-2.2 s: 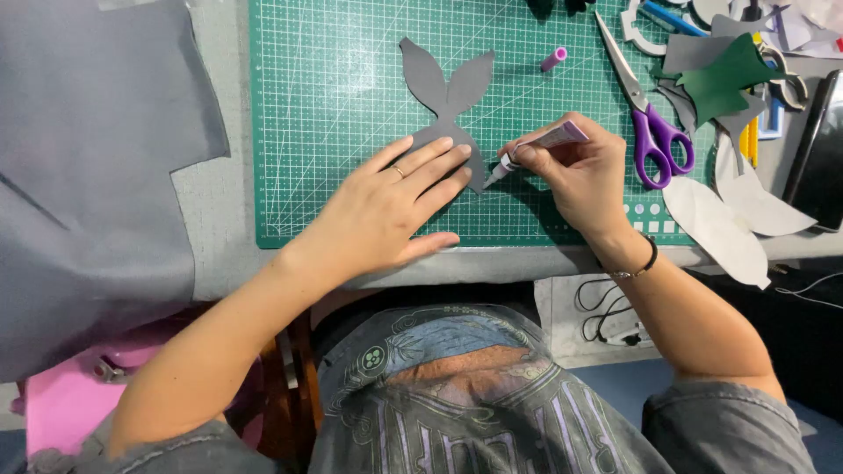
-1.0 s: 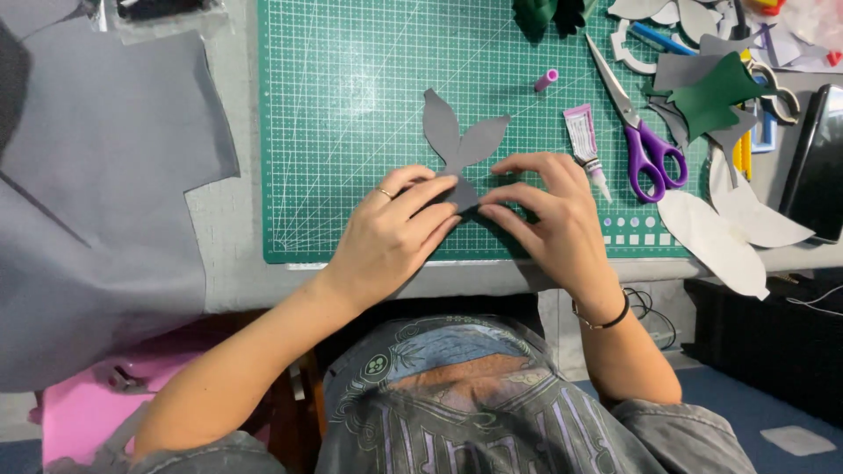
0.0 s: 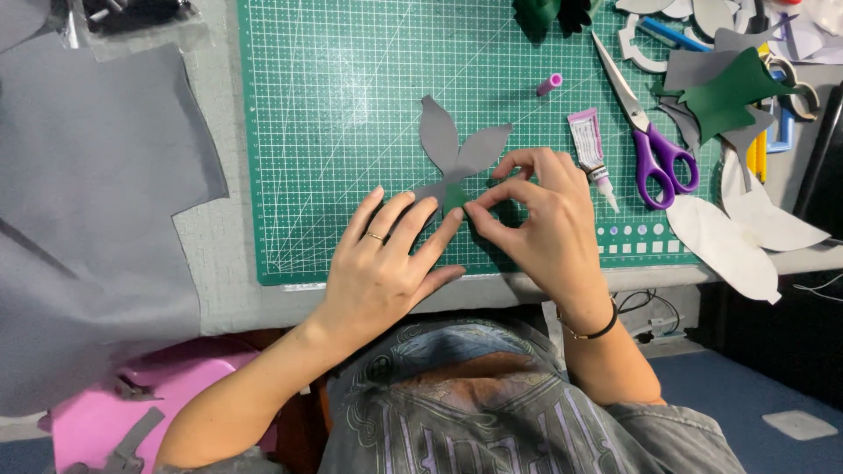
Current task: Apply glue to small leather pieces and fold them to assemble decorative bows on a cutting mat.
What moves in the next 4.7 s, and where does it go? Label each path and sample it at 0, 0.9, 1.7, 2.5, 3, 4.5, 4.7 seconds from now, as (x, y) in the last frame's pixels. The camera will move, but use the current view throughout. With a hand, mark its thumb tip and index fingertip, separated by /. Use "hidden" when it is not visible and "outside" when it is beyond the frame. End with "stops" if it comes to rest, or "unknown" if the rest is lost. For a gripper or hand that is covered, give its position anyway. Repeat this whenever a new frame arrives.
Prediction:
left hand: (467, 266)/(458, 213) (474, 267)/(463, 210) (434, 233)/(461, 160) (445, 247)/(471, 166) (446, 249)/(474, 168) (455, 261)/(477, 182) (464, 267)/(479, 191)
right hand: (475, 204)/(483, 209) (473, 204)/(485, 211) (478, 208)/(489, 207) (463, 223)/(464, 201) (459, 222)/(463, 202) (442, 224)/(467, 201) (452, 217)/(473, 203)

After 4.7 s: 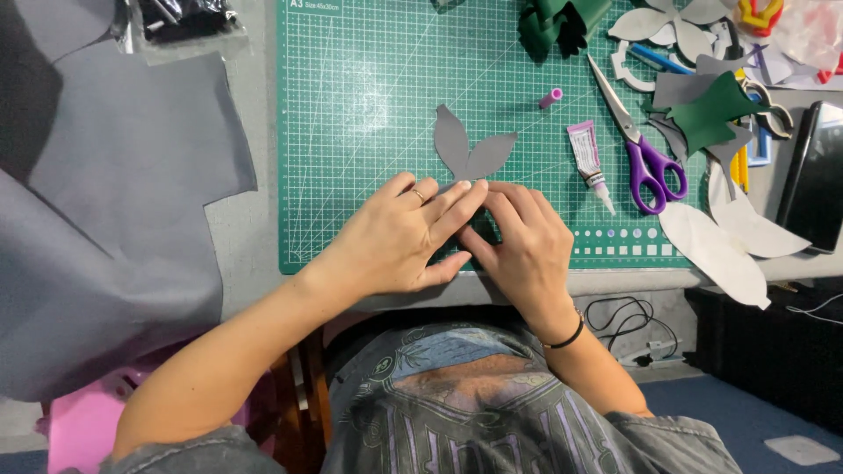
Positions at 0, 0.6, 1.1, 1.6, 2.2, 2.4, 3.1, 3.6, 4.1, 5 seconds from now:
pink and white glue tube: (587, 161) (587, 161) (588, 140) (605, 159) (561, 197) (557, 201) (547, 205) (546, 212) (589, 172) (598, 159)
left hand: (471, 256)/(486, 184) (457, 285)/(446, 224) (485, 282)/(472, 226) (470, 267)/(469, 230) (464, 256)/(493, 214) (459, 254)/(493, 214) (458, 253)/(491, 214) (456, 245)/(488, 216) (468, 187)/(460, 215) (478, 200)/(467, 196)
right hand: (459, 212)/(479, 198) (536, 170)/(554, 154) (574, 155)/(599, 154) (591, 148)/(599, 152) (550, 192)/(548, 191) (543, 194)/(545, 204) (528, 199)/(541, 210) (531, 207)/(544, 216) (584, 165)/(607, 136) (504, 183)/(512, 186)

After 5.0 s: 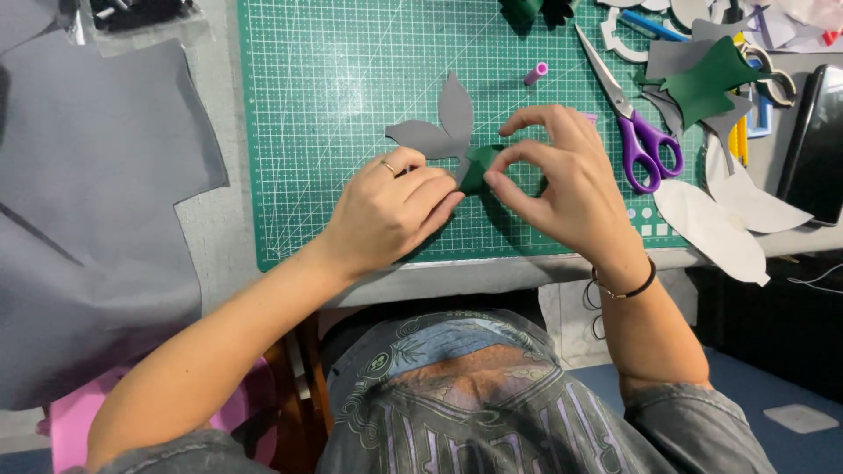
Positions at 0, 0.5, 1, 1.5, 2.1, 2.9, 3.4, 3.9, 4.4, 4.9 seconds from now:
left hand: (461, 192)/(450, 189) (467, 230)/(464, 183) (468, 230)/(460, 183) (469, 233)/(468, 186) (455, 242)/(478, 172) (451, 244)/(478, 174) (451, 244)/(478, 174) (448, 239)/(479, 172) (448, 237)/(478, 172) (454, 233)/(479, 173)
right hand: (488, 173)/(498, 175) (483, 175)/(493, 181) (481, 176)/(491, 179) (482, 167)/(497, 162) (477, 285)/(492, 278) (457, 275)/(486, 280) (456, 272)/(486, 280) stops

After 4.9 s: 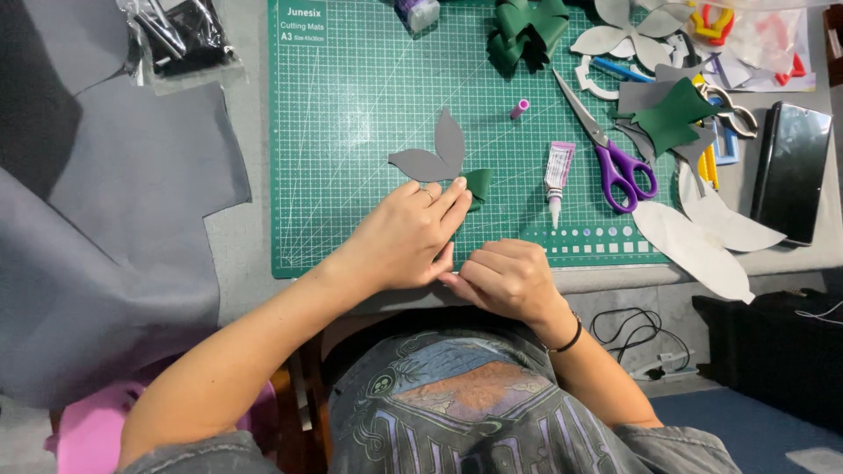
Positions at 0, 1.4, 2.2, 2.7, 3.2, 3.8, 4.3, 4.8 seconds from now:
gray and green four-petal leather cutout: (456, 172) (455, 179) (479, 170) stops
pink and white glue tube: (557, 176) (557, 176) (553, 176) (580, 165) (551, 198) (545, 201) (546, 203) (547, 210)
left hand: (448, 245)/(469, 191) (417, 180)/(415, 122) (486, 288)/(489, 233) (466, 262)/(469, 214) (467, 261)/(491, 220) (465, 257)/(489, 221) (464, 256)/(488, 222) (462, 240)/(485, 221)
right hand: (447, 272)/(477, 285) (451, 215)/(460, 195) (542, 177)/(575, 139) (589, 153)/(588, 141) (531, 192)/(544, 187) (524, 194)/(540, 197) (523, 197)/(540, 201) (524, 200)/(542, 205)

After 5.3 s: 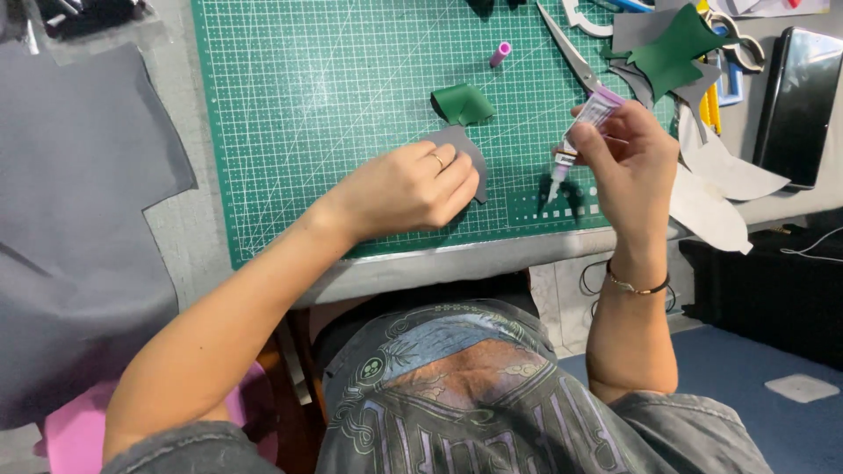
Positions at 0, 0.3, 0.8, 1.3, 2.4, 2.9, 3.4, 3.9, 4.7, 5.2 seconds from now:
gray and green four-petal leather cutout: (457, 128) (458, 134) (456, 155) (458, 156) stops
pink and white glue tube: (581, 133) (558, 128) stops
left hand: (471, 171)/(451, 178) (461, 177)/(440, 199) (454, 202)/(448, 196) (455, 222)/(457, 193) (464, 216)/(458, 188) (445, 226)/(464, 183) (446, 231)/(467, 185) (444, 232)/(463, 185) stops
right hand: (576, 121)/(576, 112) (568, 123)/(602, 89) (481, 189)/(485, 186) (469, 173)/(482, 181) (469, 172)/(487, 178) (474, 183)/(482, 183) (473, 190)/(477, 189) stops

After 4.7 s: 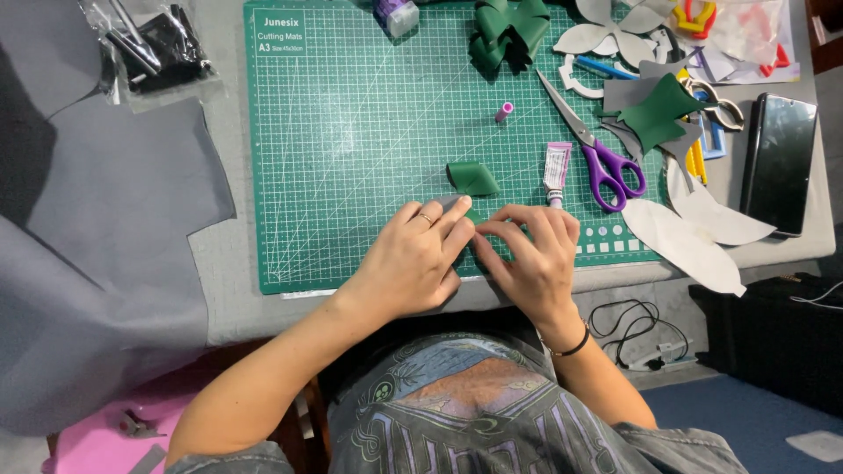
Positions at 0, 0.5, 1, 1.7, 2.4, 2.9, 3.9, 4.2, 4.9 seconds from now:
left hand: (449, 263)/(467, 223) (447, 263)/(464, 225) (448, 264)/(463, 226) (446, 263)/(463, 227) (446, 263)/(461, 228) (446, 263)/(459, 230) (441, 257)/(456, 227) (437, 245)/(458, 221) (441, 213)/(446, 192)
right hand: (478, 226)/(481, 228) (477, 227)/(481, 227) (477, 227)/(482, 226) (477, 226)/(480, 228) (478, 227)/(481, 229) (478, 228)/(481, 229) (469, 232)/(470, 222) (469, 232)/(468, 222) (462, 230)/(464, 220)

